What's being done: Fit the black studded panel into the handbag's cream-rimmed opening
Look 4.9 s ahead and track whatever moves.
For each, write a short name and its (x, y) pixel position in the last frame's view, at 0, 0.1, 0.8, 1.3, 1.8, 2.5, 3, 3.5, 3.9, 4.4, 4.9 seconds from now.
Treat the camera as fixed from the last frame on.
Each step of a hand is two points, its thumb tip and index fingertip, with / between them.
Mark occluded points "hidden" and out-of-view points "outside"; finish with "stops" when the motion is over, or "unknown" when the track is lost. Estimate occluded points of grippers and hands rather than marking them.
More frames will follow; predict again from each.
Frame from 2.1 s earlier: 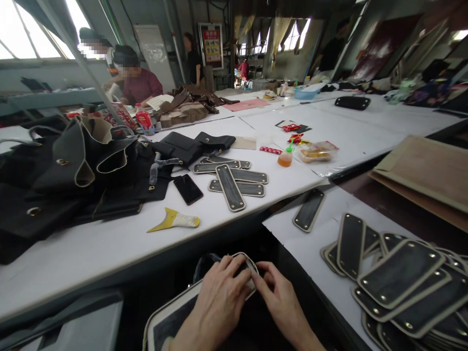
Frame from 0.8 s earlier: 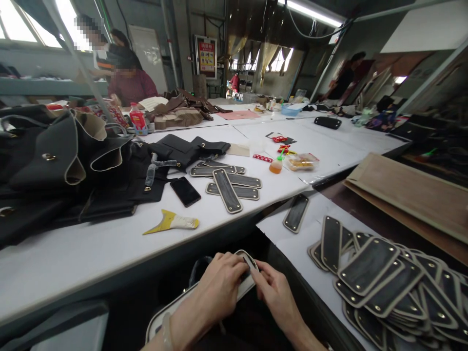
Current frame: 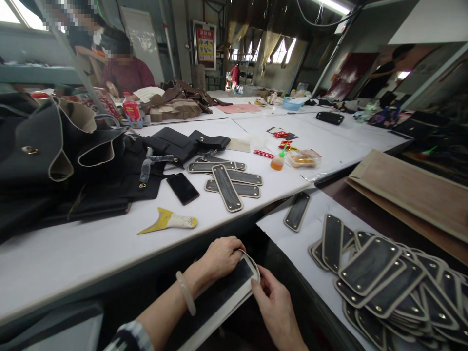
black handbag with cream-rimmed base panel: (219, 300) (219, 300) (222, 298) (206, 310) (219, 303) (220, 303) (218, 303) (217, 302) (211, 312) (216, 305) (216, 307)
left hand: (238, 253)/(246, 257) (238, 254)/(247, 258) (240, 257)/(250, 259) (168, 278)/(176, 260) (144, 337)/(163, 318) (140, 337)/(158, 312) (141, 341)/(155, 320) (147, 335)/(154, 321) unknown
right hand: (251, 275)/(248, 267) (251, 275)/(248, 268) (252, 267)/(248, 274) (251, 280)/(249, 264) outside outside outside outside outside outside outside

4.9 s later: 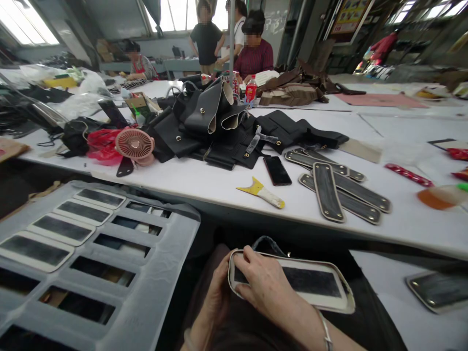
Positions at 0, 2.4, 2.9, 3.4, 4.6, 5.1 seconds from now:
black handbag with cream-rimmed base panel: (294, 283) (282, 279) (303, 279) (300, 284) (297, 280) (304, 280)
left hand: (227, 263)/(234, 255) (241, 258)/(237, 249) (281, 272)/(299, 260) (337, 268)/(350, 281) (335, 277)/(345, 280) (334, 277)/(346, 281)
right hand: (244, 281)/(236, 269) (346, 273)/(336, 265) (366, 287)/(343, 279) (357, 289)/(342, 280) (329, 270)/(311, 268) (348, 277)/(320, 268)

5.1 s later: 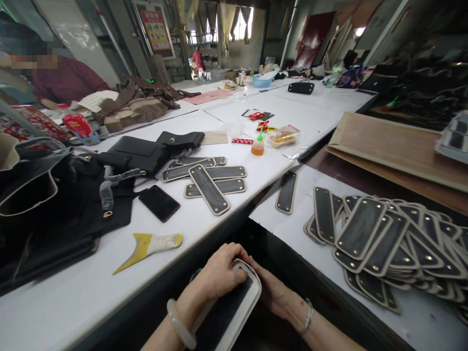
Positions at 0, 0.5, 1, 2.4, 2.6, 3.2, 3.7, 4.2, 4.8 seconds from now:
black handbag with cream-rimmed base panel: (225, 310) (223, 318) (223, 322) (213, 328) (211, 331) (217, 328) (219, 326) (221, 320) (221, 324)
left hand: (239, 276)/(248, 267) (240, 277)/(245, 267) (241, 280)/(247, 270) outside outside (200, 314)/(202, 290) (216, 298)/(226, 278) (218, 300)/(229, 273) (224, 304)/(230, 275)
right hand: (249, 258)/(235, 268) (246, 265)/(235, 270) (241, 269)/(235, 281) (239, 272)/(234, 256) (240, 273)/(232, 259) (231, 274)/(220, 276) unknown

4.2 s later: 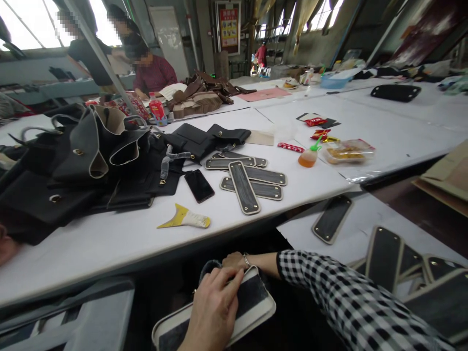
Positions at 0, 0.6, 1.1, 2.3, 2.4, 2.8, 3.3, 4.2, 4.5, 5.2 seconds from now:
black handbag with cream-rimmed base panel: (227, 308) (226, 311) (222, 309) (221, 318) (221, 318) (222, 313) (224, 313) (222, 314) (205, 328) (206, 328)
left hand: (230, 289)/(245, 272) (234, 297)/(246, 274) (200, 299)/(210, 268) (210, 325)/(217, 300) (213, 323)/(217, 301) (219, 317)/(224, 291) (221, 329)/(223, 303) (182, 278)/(194, 287) unknown

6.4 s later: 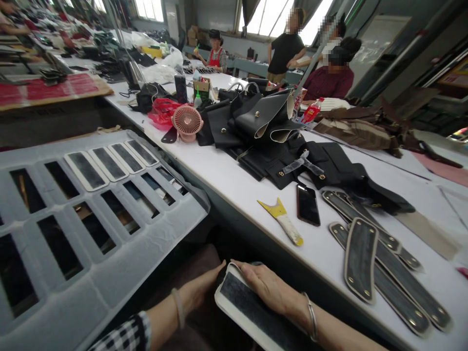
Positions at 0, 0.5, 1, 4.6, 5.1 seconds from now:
black handbag with cream-rimmed base panel: (257, 312) (255, 307) (264, 314) (261, 297) (273, 319)
right hand: (243, 266)/(227, 262) (238, 266)/(226, 259) (253, 277)/(239, 260) unknown

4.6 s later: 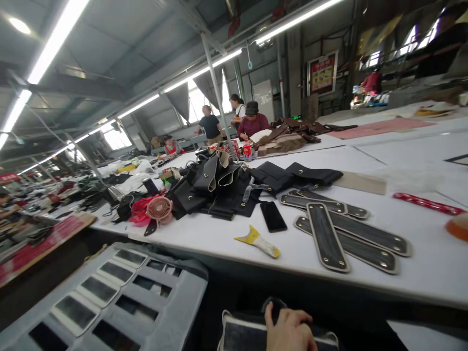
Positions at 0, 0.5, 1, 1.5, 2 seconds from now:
black handbag with cream-rimmed base panel: (263, 333) (267, 344) outside outside outside

